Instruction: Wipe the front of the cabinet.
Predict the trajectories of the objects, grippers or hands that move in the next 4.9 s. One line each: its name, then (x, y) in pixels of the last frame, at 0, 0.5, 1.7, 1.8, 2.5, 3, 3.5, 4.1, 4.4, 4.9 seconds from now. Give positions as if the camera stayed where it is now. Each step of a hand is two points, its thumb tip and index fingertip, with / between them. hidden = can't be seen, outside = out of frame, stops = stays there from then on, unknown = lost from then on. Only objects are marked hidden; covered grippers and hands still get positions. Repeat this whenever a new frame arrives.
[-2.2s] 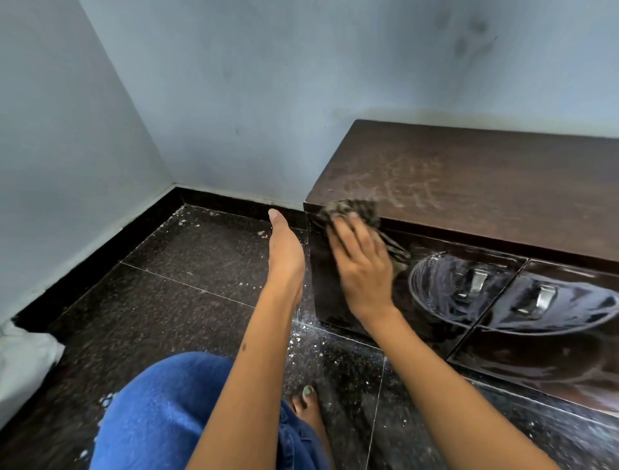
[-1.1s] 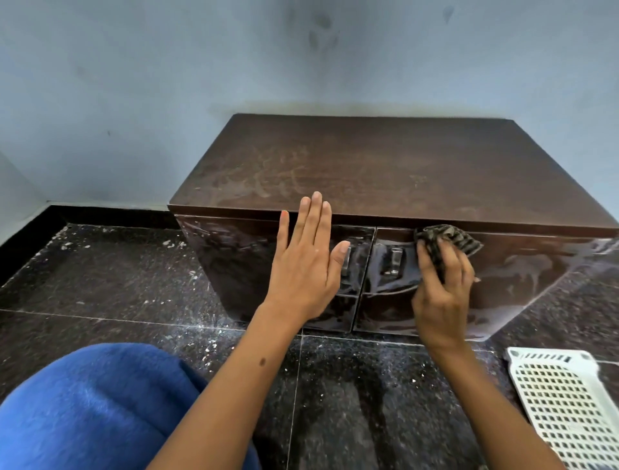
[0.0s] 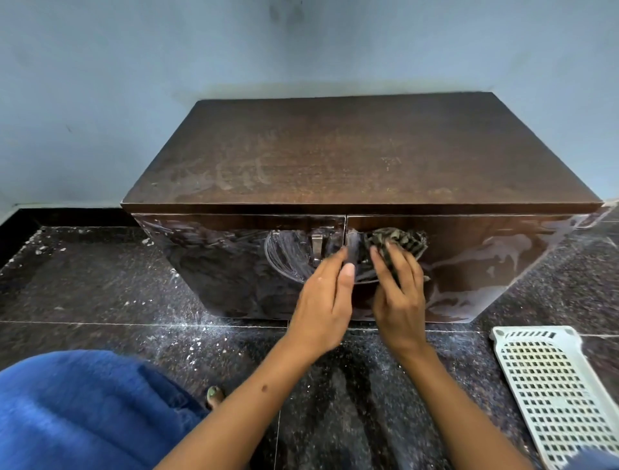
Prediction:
dark checkered cleaning cloth: (398, 246) (375, 264) (378, 264) (377, 263) (378, 275) (379, 274) (398, 285) (418, 244) (420, 250) (397, 231)
left hand: (353, 263)/(348, 244) (331, 242)/(363, 252) (332, 238)/(363, 250) (335, 238)/(363, 249) (356, 238)/(367, 248) (357, 238)/(365, 245) (360, 240)/(363, 246) (364, 238)/(365, 246) (369, 249)/(366, 247) (352, 279)/(342, 245)
right hand: (390, 276)/(382, 246) (371, 297)/(374, 263) (371, 290)/(376, 257) (376, 282)/(381, 248) (393, 264)/(379, 246) (383, 277)/(381, 250) (398, 294)/(404, 269) (396, 272)/(406, 240) (401, 276)/(412, 244) (380, 257)/(383, 231)

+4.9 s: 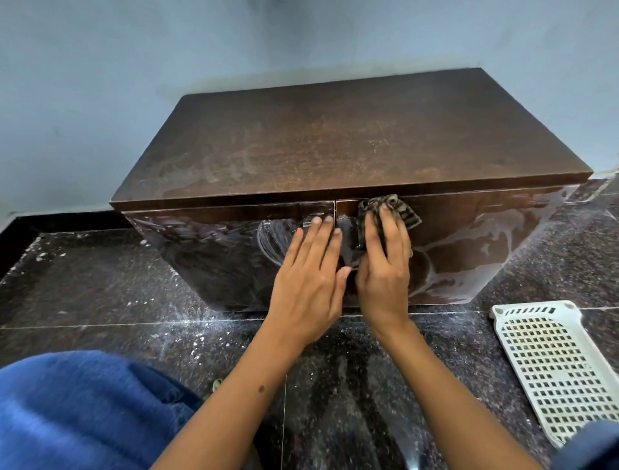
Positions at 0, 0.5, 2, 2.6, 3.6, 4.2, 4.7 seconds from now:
dark checkered cleaning cloth: (388, 214) (377, 219) (339, 237) (337, 242) (342, 222) (351, 262) (366, 268)
left hand: (344, 264)/(333, 232) (303, 252)/(286, 206) (288, 192)/(266, 150) (292, 191)/(271, 167) (300, 161)/(281, 140) stops
right hand: (371, 241)/(374, 215) (366, 252)/(360, 220) (333, 274)/(330, 239) (334, 277)/(331, 244) (331, 258)/(331, 223) (352, 302)/(333, 263) (372, 303)/(348, 267)

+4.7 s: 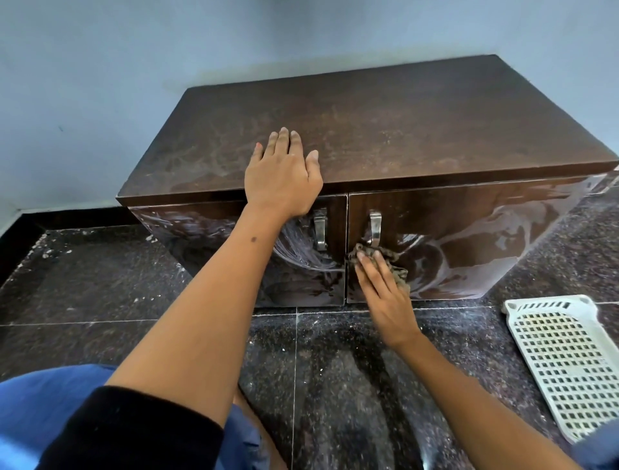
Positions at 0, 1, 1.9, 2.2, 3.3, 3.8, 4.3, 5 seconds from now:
dark checkered cleaning cloth: (377, 262) (401, 253) (429, 248) (410, 244) (427, 227) (416, 233) (440, 242) (450, 231)
left hand: (309, 152)/(290, 130) (310, 148)/(291, 129) (321, 166)/(297, 145) (322, 166)/(296, 144) (385, 141)/(354, 121) stops
right hand: (383, 297)/(359, 262) (393, 293)/(384, 252) (406, 276)/(426, 237) (389, 274)/(406, 236) (403, 255)/(427, 215) (393, 261)/(416, 221) (416, 264)/(447, 227) (433, 241)/(473, 211)

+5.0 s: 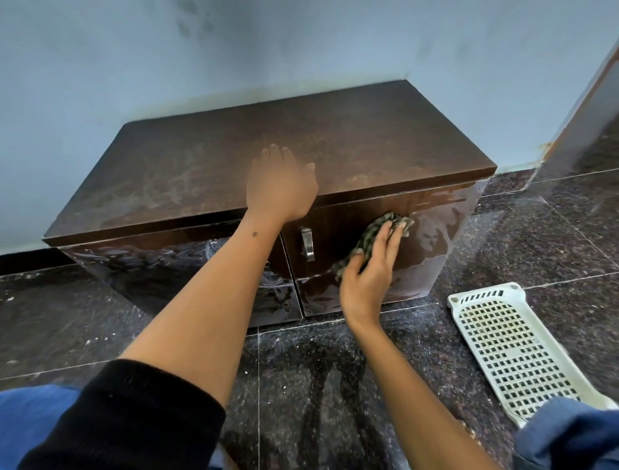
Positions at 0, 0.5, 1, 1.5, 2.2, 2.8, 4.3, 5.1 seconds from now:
dark checkered cleaning cloth: (374, 239) (384, 232) (419, 226) (428, 212) (456, 203) (459, 218) (418, 262) (388, 269)
left hand: (306, 164)/(281, 147) (306, 169)/(284, 151) (306, 169)/(286, 151) (327, 167)/(288, 149) (341, 161)/(313, 143) stops
right hand: (362, 250)/(391, 220) (369, 247)/(398, 211) (407, 235)/(444, 207) (414, 229)/(446, 192) (442, 217)/(474, 185) (455, 228)/(488, 200) (416, 263)/(447, 244) (386, 269)/(415, 250)

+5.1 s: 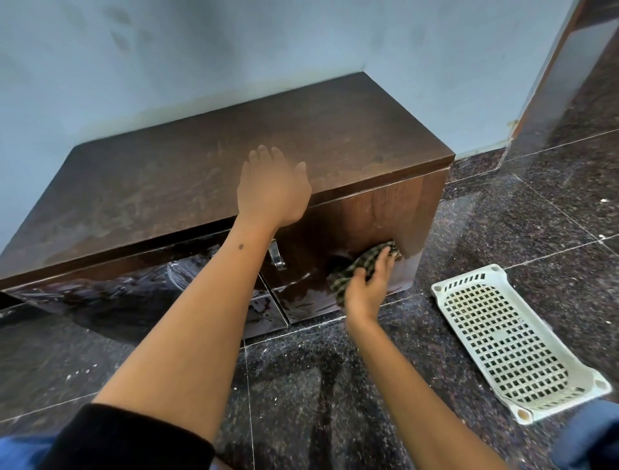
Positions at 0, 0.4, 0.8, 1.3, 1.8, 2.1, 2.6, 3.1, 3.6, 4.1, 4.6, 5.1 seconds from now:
dark checkered cleaning cloth: (364, 268) (337, 278) (317, 285) (309, 281) (308, 275) (309, 272) (299, 281) (300, 286) (292, 308) (303, 290) (289, 287) (274, 306)
left hand: (297, 164)/(272, 146) (298, 167)/(273, 150) (277, 186)/(255, 164) (261, 194)/(241, 170) (240, 236)/(208, 195) (251, 277)/(219, 242) (245, 274)/(210, 244) (236, 272)/(191, 247) (233, 273)/(190, 247) (236, 270)/(193, 243) stops
right hand: (361, 269)/(388, 246) (335, 276)/(361, 251) (315, 281)/(342, 258) (302, 284)/(328, 252) (301, 283)/(325, 247) (301, 282)/(324, 246) (290, 296)/(308, 257) (293, 299)/(309, 261) (292, 301)/(318, 279) (305, 284)/(332, 268) (288, 283)/(316, 260) (273, 303)/(295, 281)

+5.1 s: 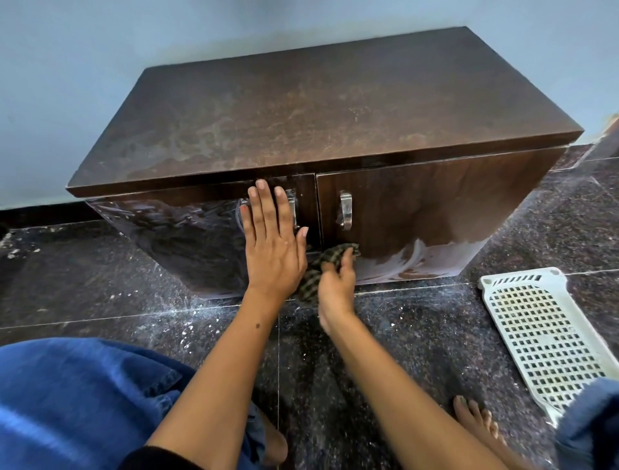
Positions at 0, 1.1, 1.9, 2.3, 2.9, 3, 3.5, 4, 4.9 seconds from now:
dark checkered cleaning cloth: (325, 266) (311, 277) (357, 255) (375, 260) (372, 254) (376, 263) (409, 257) (414, 250) (442, 241)
left hand: (303, 222)/(270, 186) (295, 224)/(267, 187) (317, 221)/(282, 188) (325, 228)/(294, 191) (338, 224)/(305, 188) (337, 224)/(305, 188) (341, 224)/(311, 189) (349, 231)/(325, 194) (348, 231)/(324, 195)
right hand: (325, 263)/(349, 246) (308, 276)/(328, 255) (353, 254)/(385, 233) (374, 257)/(406, 238) (363, 255)/(399, 235) (374, 261)/(406, 247) (407, 253)/(442, 246) (407, 252)/(444, 240) (440, 247)/(472, 232)

